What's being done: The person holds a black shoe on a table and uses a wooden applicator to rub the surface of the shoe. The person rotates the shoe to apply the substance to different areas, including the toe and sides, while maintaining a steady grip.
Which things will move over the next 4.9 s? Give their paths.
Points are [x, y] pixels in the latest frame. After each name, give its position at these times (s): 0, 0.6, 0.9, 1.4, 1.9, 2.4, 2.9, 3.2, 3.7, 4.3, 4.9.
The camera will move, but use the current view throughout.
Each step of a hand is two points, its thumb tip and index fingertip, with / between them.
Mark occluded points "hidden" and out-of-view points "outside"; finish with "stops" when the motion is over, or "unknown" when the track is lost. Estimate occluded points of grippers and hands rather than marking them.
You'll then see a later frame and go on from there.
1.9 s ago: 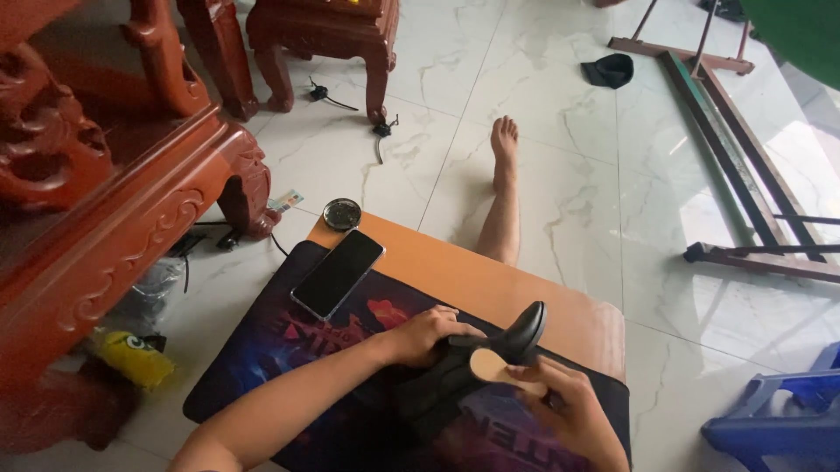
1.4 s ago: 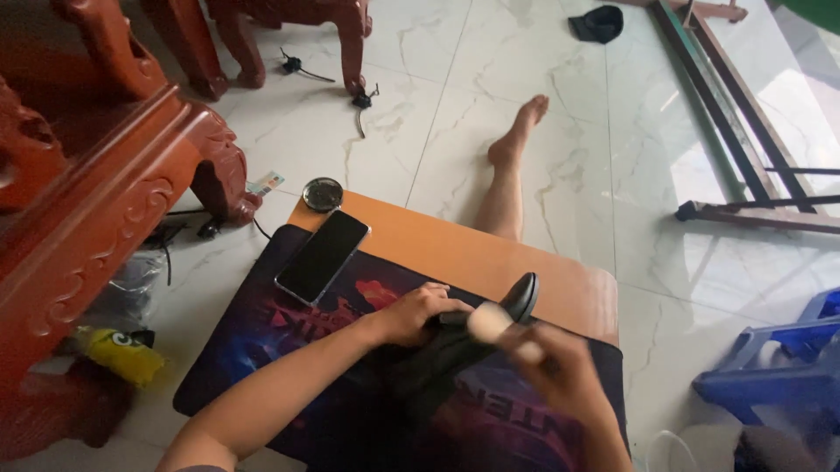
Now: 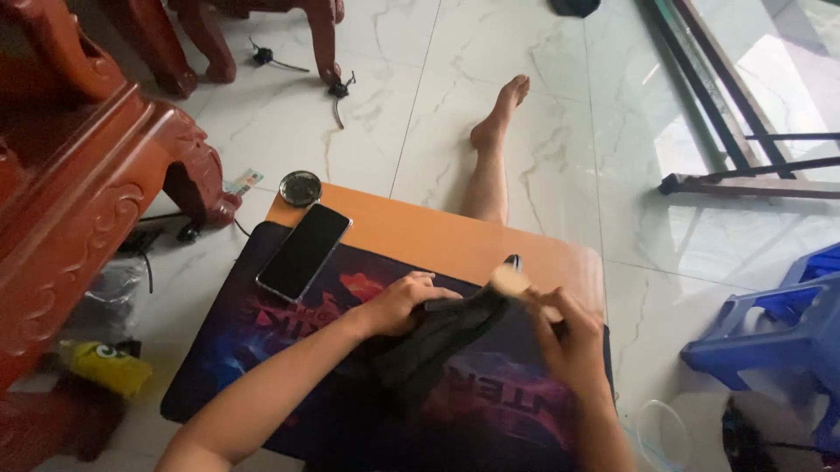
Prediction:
black leather shoe: [446, 332] [441, 332] [442, 333] [445, 329] [447, 329] [451, 330] [443, 304] [449, 296] [454, 266] [440, 273] [439, 276]
wooden applicator brush: [522, 290] [514, 287] [509, 297] [527, 278] [510, 288] [483, 316] [500, 292] [498, 281] [486, 242] [493, 241] [499, 233]
left hand: [425, 314]/[458, 298] [429, 313]/[455, 299] [424, 313]/[457, 300] [431, 307]/[457, 297] [435, 313]/[459, 298] [437, 311]/[460, 297] [435, 297]/[450, 286] [430, 255]/[426, 241] [456, 241]/[461, 235] [435, 224]/[439, 234] [433, 228]/[439, 236]
right hand: [535, 312]/[539, 313] [534, 317]/[528, 311] [530, 317]/[523, 314] [538, 289]/[532, 286] [532, 302]/[521, 310] [494, 327]/[491, 327] [512, 305]/[508, 296] [507, 290]/[511, 298] [489, 249]/[491, 239] [489, 255]/[504, 261] [494, 247]/[506, 248]

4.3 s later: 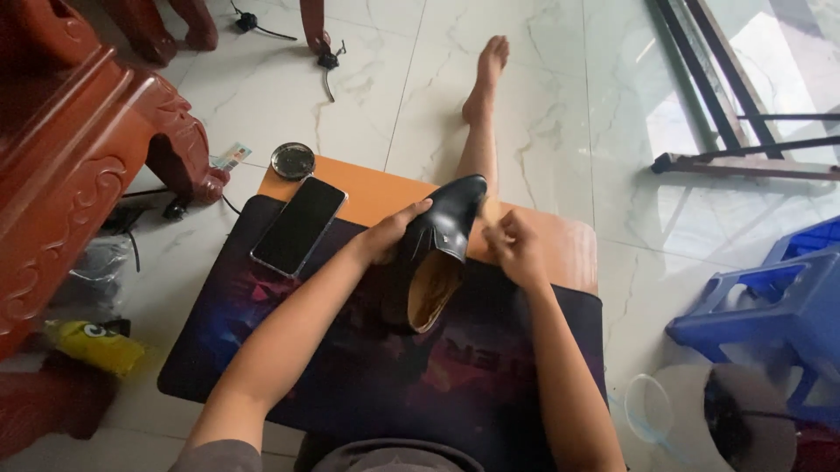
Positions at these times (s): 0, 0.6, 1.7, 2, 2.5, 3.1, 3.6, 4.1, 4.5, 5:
wooden applicator brush: [491, 218] [497, 211] [487, 234] [487, 251] [488, 222] [483, 226] [489, 217] [472, 233] [475, 225] [482, 225]
left hand: [433, 200]/[436, 211] [431, 203]/[436, 213] [433, 207]/[443, 195] [435, 211]/[445, 195] [438, 213]/[446, 199] [453, 219]/[455, 194] [447, 217]/[450, 194] [448, 217]/[453, 200] [444, 214]/[448, 213] [446, 214]/[452, 203]
right hand: [487, 232]/[502, 238] [492, 224]/[504, 225] [504, 218]/[488, 223] [492, 225]/[488, 237] [499, 217]/[496, 242] [495, 227]/[488, 239] [502, 219]/[491, 231] [483, 232]/[477, 247] [490, 228]/[480, 245] [490, 228]/[489, 247]

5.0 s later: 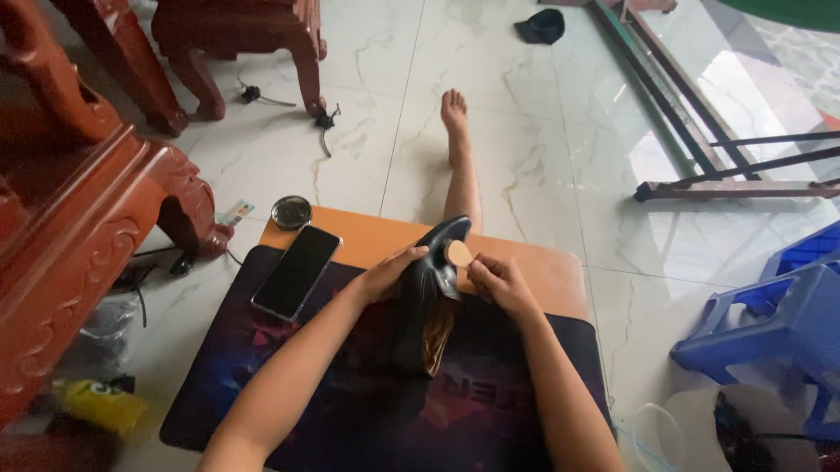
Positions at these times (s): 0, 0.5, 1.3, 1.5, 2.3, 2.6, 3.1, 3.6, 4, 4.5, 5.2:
wooden applicator brush: [465, 258] [481, 244] [478, 250] [477, 243] [474, 239] [458, 253] [464, 274] [460, 278] [474, 243] [467, 249] [457, 274]
right hand: [473, 261]/[473, 278] [491, 249]/[484, 267] [489, 250]/[484, 276] [491, 247]/[476, 263] [490, 239]/[496, 241] [472, 253]/[476, 283] [476, 262]/[486, 284] [473, 265]/[474, 278] [491, 241]/[480, 260] [480, 242]/[476, 272] [467, 260]/[474, 279]

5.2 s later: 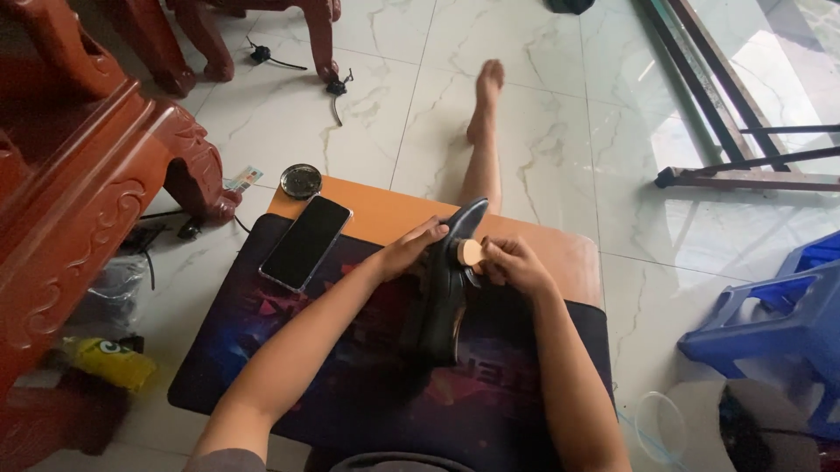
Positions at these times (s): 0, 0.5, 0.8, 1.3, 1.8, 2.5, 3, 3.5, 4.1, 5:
wooden applicator brush: [475, 254] [486, 224] [482, 225] [484, 221] [489, 217] [487, 231] [474, 244] [474, 245] [473, 252] [480, 238]
left hand: [465, 220]/[452, 211] [434, 226]/[447, 224] [437, 224]/[442, 215] [437, 225]/[445, 219] [437, 223]/[448, 216] [432, 244]/[444, 208] [435, 257]/[445, 223] [436, 258]/[444, 222] [435, 263]/[441, 224] [444, 267]/[451, 218]
right hand: [486, 241]/[492, 261] [500, 225]/[489, 244] [495, 229]/[488, 249] [497, 224]/[484, 245] [503, 220]/[492, 243] [497, 229]/[497, 252] [482, 244]/[493, 262] [485, 240]/[494, 261] [483, 241]/[494, 262] [495, 232]/[491, 246]

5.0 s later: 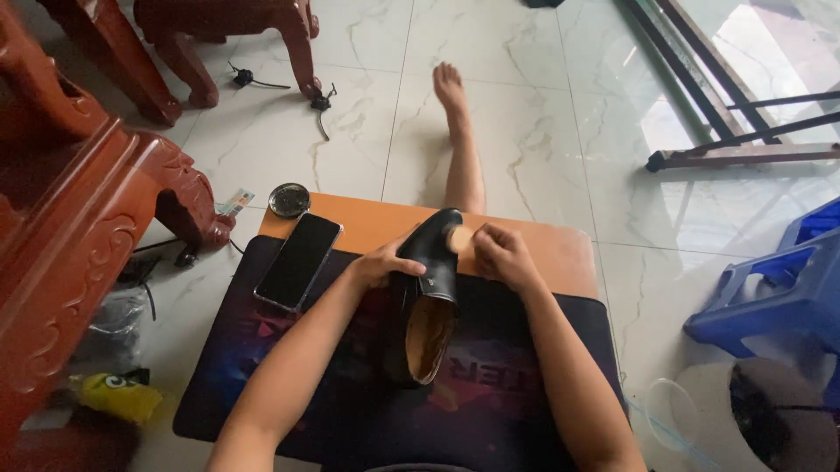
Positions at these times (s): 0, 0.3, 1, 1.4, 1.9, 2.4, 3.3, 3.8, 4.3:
black leather shoe: [425, 295] [424, 294] [428, 294] [423, 310] [424, 310] [424, 311] [424, 324] stops
wooden applicator brush: [466, 240] [470, 232] [473, 230] [471, 232] [458, 227] [476, 225] [483, 234] stops
left hand: [431, 272]/[437, 223] [424, 271]/[430, 225] [428, 266]/[434, 227] [438, 251]/[439, 217] [428, 249]/[439, 215] [434, 258]/[445, 222] [434, 250]/[451, 236] [441, 254]/[459, 247] [441, 248]/[461, 245]
right hand: [479, 233]/[477, 248] [482, 229]/[477, 245] [485, 226]/[481, 252] [484, 222]/[481, 247] [474, 218]/[472, 244] [471, 243]/[489, 249] [481, 241]/[488, 241] [482, 241]/[484, 241] [488, 239]/[474, 215]

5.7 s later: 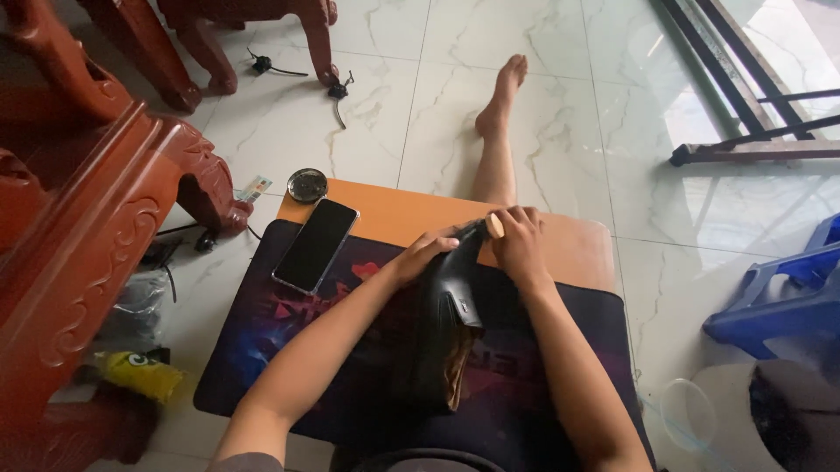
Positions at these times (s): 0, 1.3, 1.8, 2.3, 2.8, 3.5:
right hand: [496, 236]/[491, 219] [493, 242]/[488, 220] [503, 241]/[502, 227] [493, 234]/[498, 227] [497, 236]/[503, 231] [489, 244]/[495, 231]

